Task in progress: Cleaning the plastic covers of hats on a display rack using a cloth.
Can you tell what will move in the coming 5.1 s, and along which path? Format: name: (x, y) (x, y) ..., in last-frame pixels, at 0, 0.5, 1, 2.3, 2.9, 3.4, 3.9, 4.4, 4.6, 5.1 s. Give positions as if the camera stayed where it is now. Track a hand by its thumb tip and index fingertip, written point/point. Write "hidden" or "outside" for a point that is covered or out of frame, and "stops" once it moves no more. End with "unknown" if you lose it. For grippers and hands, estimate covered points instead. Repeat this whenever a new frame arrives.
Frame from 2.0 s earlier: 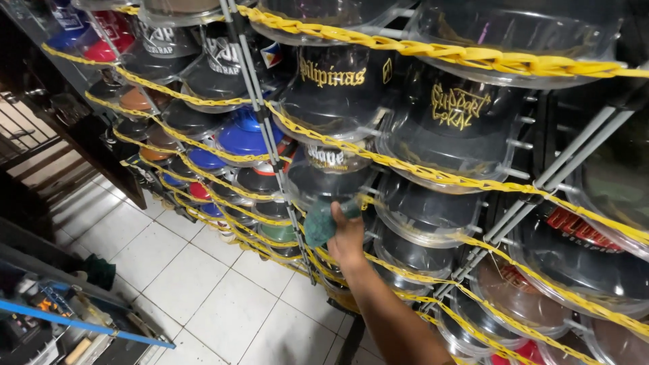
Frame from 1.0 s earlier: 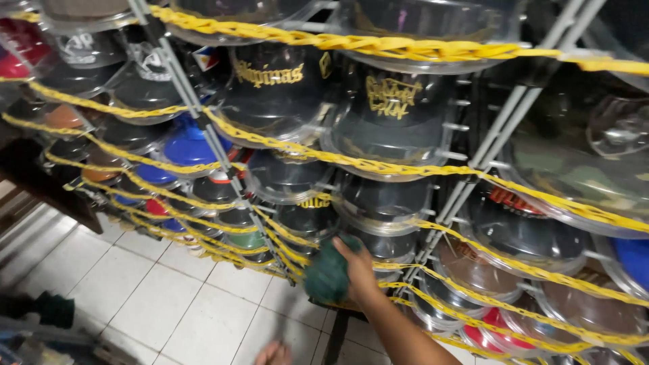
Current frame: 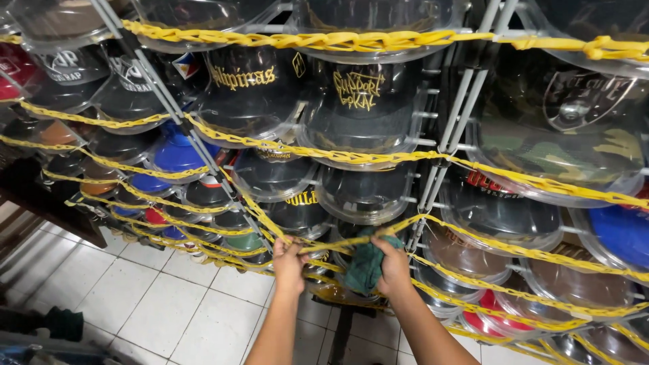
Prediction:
green cloth: (364, 266) (357, 254) (352, 292) outside outside (427, 354) (462, 354) (453, 359) (452, 356) (429, 322)
black Game Changer cap in clear cover: (357, 231) (357, 231) (357, 231) (357, 231) (357, 231) (357, 231) (357, 231) (371, 230) (366, 232) (357, 262)
yellow braided cord: (330, 245) (325, 210) (321, 203) stops
yellow braided cord: (324, 265) (324, 265) (324, 265) (324, 265) (324, 265) (324, 265) (338, 256) (328, 266) stops
left hand: (300, 246)/(293, 237) (270, 199)/(271, 192) (273, 220)/(276, 208) outside/(326, 330) outside/(365, 343) (394, 340)/(377, 319) (340, 275)/(336, 253) (345, 251)/(343, 237) (332, 239)/(332, 239) (320, 293)/(319, 286)
right hand: (370, 237)/(375, 234) (365, 221)/(369, 220) (366, 281)/(358, 253) (359, 364)/(348, 334) (424, 360)/(415, 342) (446, 361)/(433, 344) (475, 352)/(480, 350) (466, 354)/(457, 343) (464, 350)/(455, 339) (442, 315)/(437, 310)

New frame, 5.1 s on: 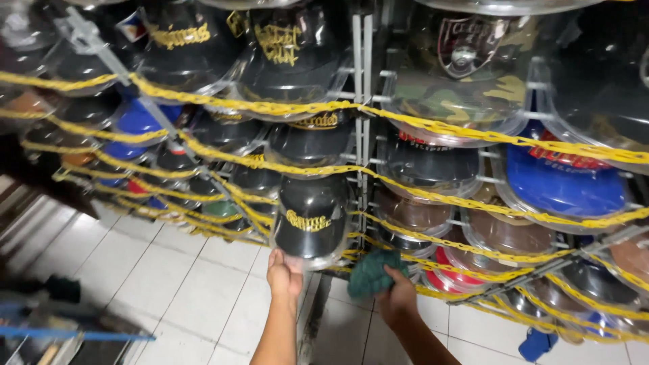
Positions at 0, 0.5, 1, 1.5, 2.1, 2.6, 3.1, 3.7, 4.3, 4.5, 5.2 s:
green cloth: (373, 274) (358, 267) (368, 281) (388, 284) (388, 281) (345, 253) (364, 276) (401, 299) (367, 265) (314, 270) (348, 283)
black Game Changer cap in clear cover: (310, 221) (301, 284) (310, 318) (348, 331) (345, 350) (363, 348) (361, 345) (318, 315) (287, 297) (274, 342) (271, 302)
left hand: (280, 251)/(280, 245) (276, 355)/(269, 326) (247, 317)/(259, 317) (312, 332)/(323, 298) (332, 340)/(334, 304) (328, 336)/(331, 302) (339, 293)/(342, 300) (246, 283)/(258, 286) (182, 301)/(170, 286) (259, 285)/(257, 246) (186, 251)/(192, 252)
right hand: (386, 267)/(382, 263) (347, 269)/(349, 265) (362, 283)/(362, 264) (397, 287)/(392, 267) (351, 297)/(356, 270) (370, 267)/(361, 241) (365, 273)/(362, 280) (394, 274)/(382, 275) (362, 255)/(352, 254) (315, 276)/(317, 280) (341, 266)/(333, 271)

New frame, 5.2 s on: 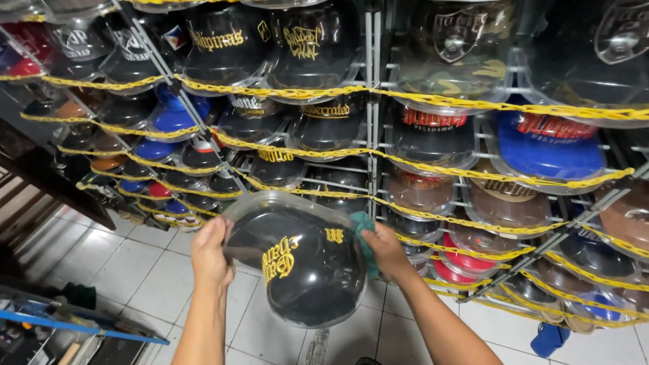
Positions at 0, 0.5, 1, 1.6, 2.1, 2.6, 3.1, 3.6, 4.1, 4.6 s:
green cloth: (365, 243) (341, 220) (395, 218) (363, 240) (338, 226) (270, 257) (269, 331) (250, 301) (274, 308) (281, 356)
black Game Changer cap in clear cover: (299, 260) (323, 273) (319, 249) (305, 269) (299, 245) (275, 245) (239, 258) (249, 259) (266, 285) (265, 287)
left hand: (222, 221)/(226, 222) (312, 227)/(311, 230) (270, 209)/(278, 212) (269, 240)/(283, 244) (291, 230)/(287, 237) (261, 214)/(278, 214) (225, 228)/(248, 231) (234, 233)/(256, 234) (252, 256)/(272, 259) (255, 258)/(275, 261)
right hand: (359, 229)/(352, 233) (344, 222)/(347, 229) (410, 205)/(401, 206) (360, 248)/(359, 246) (334, 240)/(347, 217) (236, 295)/(254, 282) (273, 331)/(271, 313) (234, 312)/(278, 295) (267, 307)/(312, 299) (271, 364)/(302, 351)

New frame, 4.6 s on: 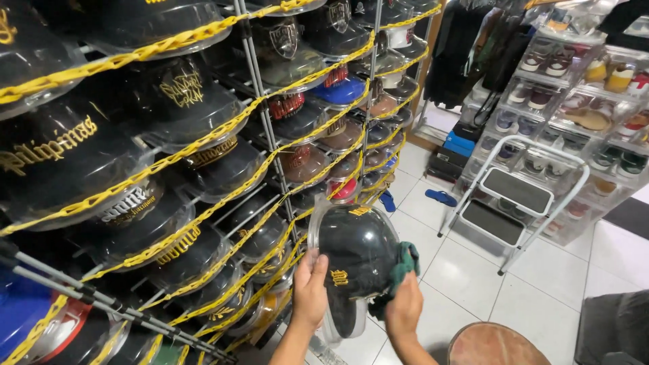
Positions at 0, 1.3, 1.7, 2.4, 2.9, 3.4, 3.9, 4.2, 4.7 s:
green cloth: (402, 272) (365, 224) (342, 289) (375, 277) (393, 264) (408, 289) (405, 327) (434, 300) (390, 279)
black Game Changer cap in clear cover: (351, 259) (339, 267) (350, 266) (356, 313) (364, 322) (359, 317) (339, 274) (351, 292) (343, 311)
left hand: (322, 257)/(331, 246) (323, 263)/(330, 257) (311, 271)/(314, 258) (345, 302)/(344, 301) (333, 302)/(340, 293) (348, 261)/(351, 270) (281, 239)/(298, 253) (296, 248)/(275, 222) (382, 265)/(368, 269)
right hand: (408, 276)/(401, 258) (372, 247)/(370, 222) (366, 352)/(359, 317) (385, 263)/(372, 271) (392, 276)/(389, 258) (402, 259)/(403, 280) (420, 290)/(404, 290) (440, 273)/(433, 286) (391, 267)/(392, 274)

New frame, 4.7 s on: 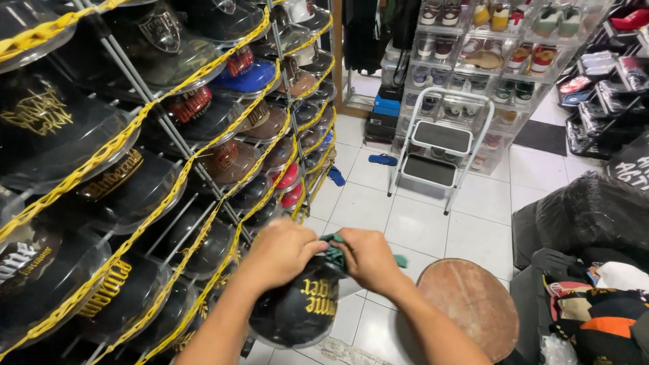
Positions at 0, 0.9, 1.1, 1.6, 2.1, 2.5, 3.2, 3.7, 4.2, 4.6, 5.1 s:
green cloth: (336, 253) (384, 248) (383, 239) (383, 223) (371, 225) (343, 260) (386, 278) (369, 275) (377, 262) (374, 233) (382, 227)
black Game Changer cap in clear cover: (296, 299) (323, 272) (325, 262) (318, 251) (325, 262) (310, 261) (308, 258) (311, 259) (316, 254) (314, 260) (323, 263)
left hand: (322, 243)/(311, 251) (240, 258)/(260, 240) (267, 269)/(282, 247) (294, 277)/(299, 262) (316, 274)/(315, 264) (303, 270)/(299, 254) (292, 275)/(281, 261) (295, 273)/(287, 259) (294, 266)/(297, 254) (262, 273)/(281, 264) (270, 276)/(276, 264)
right hand: (333, 243)/(337, 248) (386, 247)/(377, 249) (389, 240)/(379, 239) (377, 231)/(375, 250) (357, 229)/(364, 249) (358, 310)/(342, 297) (365, 287)/(358, 276) (368, 279)/(367, 288) (381, 242)/(371, 237) (371, 232)/(365, 233) (384, 231)/(375, 228)

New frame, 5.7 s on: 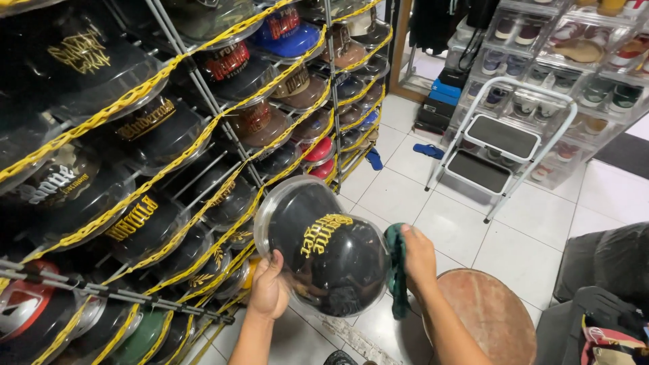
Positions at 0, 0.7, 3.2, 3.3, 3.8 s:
green cloth: (396, 266) (401, 282) (231, 228) (229, 238) (233, 245)
black Game Changer cap in clear cover: (324, 251) (321, 315) (201, 188) stops
yellow braided cord: hidden hidden (175, 244) (175, 244) (184, 255)
left hand: (280, 251)/(288, 241) (327, 270)/(318, 284) (165, 342)/(164, 320) (157, 321)/(154, 301) (152, 295)/(138, 275)
right hand: (405, 227)/(398, 240) (390, 267)/(390, 273) (232, 198)/(243, 205) (231, 213)/(236, 213) (202, 250)/(199, 243)

